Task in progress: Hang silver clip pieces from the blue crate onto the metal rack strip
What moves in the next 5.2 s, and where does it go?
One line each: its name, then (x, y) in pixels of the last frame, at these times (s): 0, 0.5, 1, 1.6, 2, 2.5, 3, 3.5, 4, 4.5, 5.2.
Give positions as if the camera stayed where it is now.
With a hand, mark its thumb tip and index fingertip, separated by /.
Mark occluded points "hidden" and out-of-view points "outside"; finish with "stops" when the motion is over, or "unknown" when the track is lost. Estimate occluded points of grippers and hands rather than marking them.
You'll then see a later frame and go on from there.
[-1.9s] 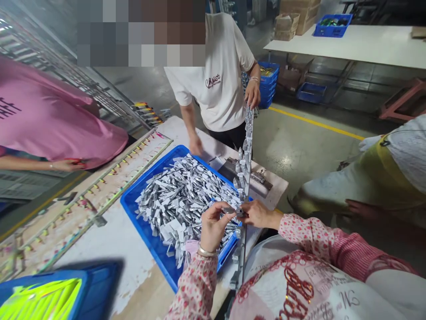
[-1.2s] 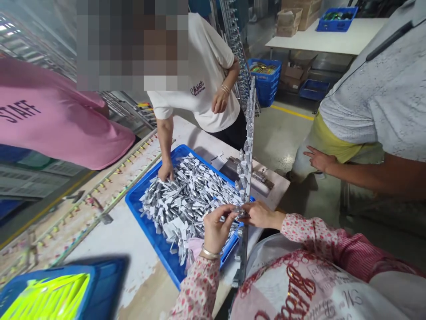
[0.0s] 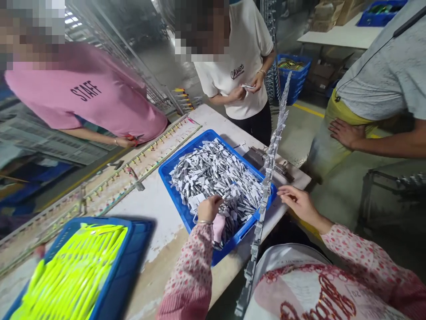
long metal rack strip: (269, 176) (269, 176) (269, 176) (270, 182) (271, 180) (272, 182) (274, 186) (279, 194) stops
silver clip piece: (222, 201) (266, 229) (288, 247) (257, 201) (258, 197) (260, 206) hidden hidden hidden hidden hidden
silver clip piece: hidden hidden hidden hidden hidden hidden hidden (233, 202) (274, 270) (272, 252) (254, 241)
left hand: (222, 200)/(222, 201) (258, 243)/(249, 246) (291, 276)/(272, 265) (257, 202)/(253, 199) (264, 202)/(261, 198) (266, 207)/(265, 205) (239, 208)/(240, 205) (233, 204)/(233, 204) (268, 290)/(258, 280) (270, 265)/(264, 261) (258, 250)/(252, 237)
right hand: (281, 197)/(278, 190) (277, 237)/(267, 230) (297, 253)/(280, 239) (257, 211)/(261, 206) (258, 210)/(261, 205) (260, 213)/(261, 209) (261, 215)/(265, 212) (275, 212)/(272, 206) (280, 265)/(269, 247) (276, 251)/(272, 243) (260, 263)/(264, 253)

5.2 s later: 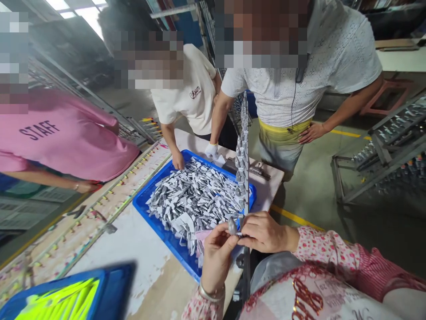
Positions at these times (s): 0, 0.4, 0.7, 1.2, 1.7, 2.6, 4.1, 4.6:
long metal rack strip: (245, 182) (245, 182) (245, 185) (245, 184) (244, 186) (239, 188) (244, 188) (246, 185)
silver clip piece: (234, 230) (221, 228) (222, 213) (237, 218) hidden hidden hidden hidden
silver clip piece: hidden hidden hidden hidden hidden (239, 255) (232, 234) (239, 237)
left hand: (237, 237)/(233, 229) (226, 233)/(226, 231) (227, 219)/(224, 213) (238, 220)/(241, 215) (213, 208)/(214, 203) (213, 259)/(211, 263) (232, 239)/(230, 232) (237, 243)/(240, 234)
right hand: (239, 245)/(244, 239) (246, 228)/(245, 224) (237, 232)/(242, 223) (238, 232)/(241, 225) (240, 235)/(242, 226) (236, 272)/(229, 251) (235, 246)/(238, 239) (241, 248)/(242, 241)

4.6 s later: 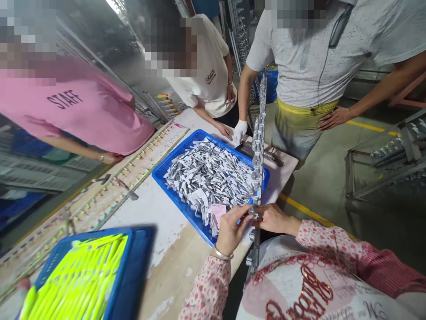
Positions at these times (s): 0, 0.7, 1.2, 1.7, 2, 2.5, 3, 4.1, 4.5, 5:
long metal rack strip: (259, 167) (261, 174) (260, 174) (260, 174) (260, 174) (266, 173) (263, 170) (273, 180) (276, 182) (272, 182)
silver clip piece: hidden hidden (231, 229) (290, 290) (275, 276) (261, 227) (270, 225) hidden hidden hidden
left hand: (252, 217)/(255, 209) (205, 193)/(205, 196) (218, 238)/(221, 238) (293, 307)/(282, 300) (293, 301)/(272, 279) (270, 238)/(266, 227) (277, 233)/(276, 225) (199, 210)/(200, 207) (219, 226)/(213, 223) (216, 228)/(215, 224)
right hand: (252, 223)/(253, 217) (255, 225)/(254, 219) (265, 250)/(258, 226) (299, 274)/(283, 270) (301, 259)/(286, 238) (273, 240)/(273, 227) (270, 233)/(272, 228) (281, 239)/(279, 229) (287, 238)/(283, 232) (285, 240)/(282, 236)

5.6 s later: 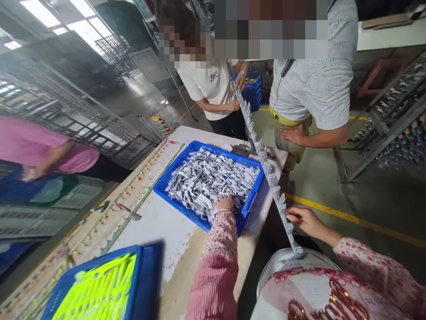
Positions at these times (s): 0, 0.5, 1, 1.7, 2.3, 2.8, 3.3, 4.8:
long metal rack strip: (269, 171) (269, 166) (269, 166) (269, 166) (259, 161) (260, 162) (262, 164) (271, 152)
silver clip piece: hidden hidden (298, 265) (268, 226) (272, 229) (276, 231) (285, 230) hidden
left hand: (234, 199)/(232, 197) (223, 194)/(222, 196) (288, 273)/(277, 273) (276, 228)/(274, 225) (281, 230)/(279, 228) (282, 231)/(284, 229) (287, 233)/(291, 226) unknown
right hand: (287, 216)/(285, 217) (299, 202)/(294, 203) (307, 245)/(290, 246) (308, 216)/(302, 213) (278, 233)/(279, 228) (277, 236)/(278, 230) (280, 236)/(279, 231) unknown

